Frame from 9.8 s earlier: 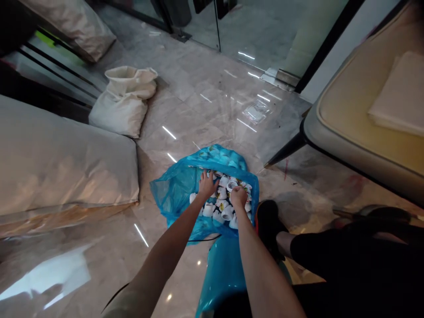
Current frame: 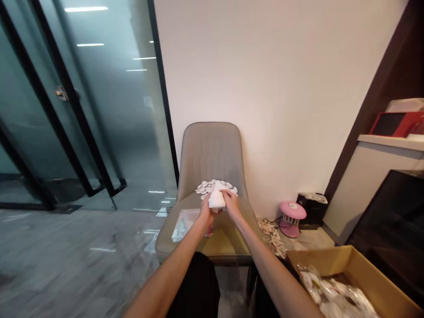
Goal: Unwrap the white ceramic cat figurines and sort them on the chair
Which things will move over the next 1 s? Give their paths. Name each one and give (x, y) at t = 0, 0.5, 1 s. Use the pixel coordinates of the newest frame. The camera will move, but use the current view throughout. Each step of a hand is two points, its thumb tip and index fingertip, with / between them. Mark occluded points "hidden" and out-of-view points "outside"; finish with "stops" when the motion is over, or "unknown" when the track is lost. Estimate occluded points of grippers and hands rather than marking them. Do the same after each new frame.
right hand: (221, 193)/(217, 193) (231, 194)/(226, 194) (230, 196)/(229, 196)

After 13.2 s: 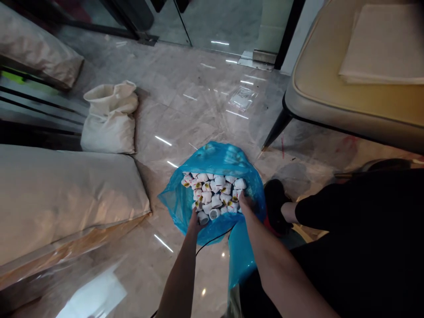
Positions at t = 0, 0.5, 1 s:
left hand: (197, 207)/(201, 209) (201, 203)/(205, 204) (199, 197)/(207, 198)

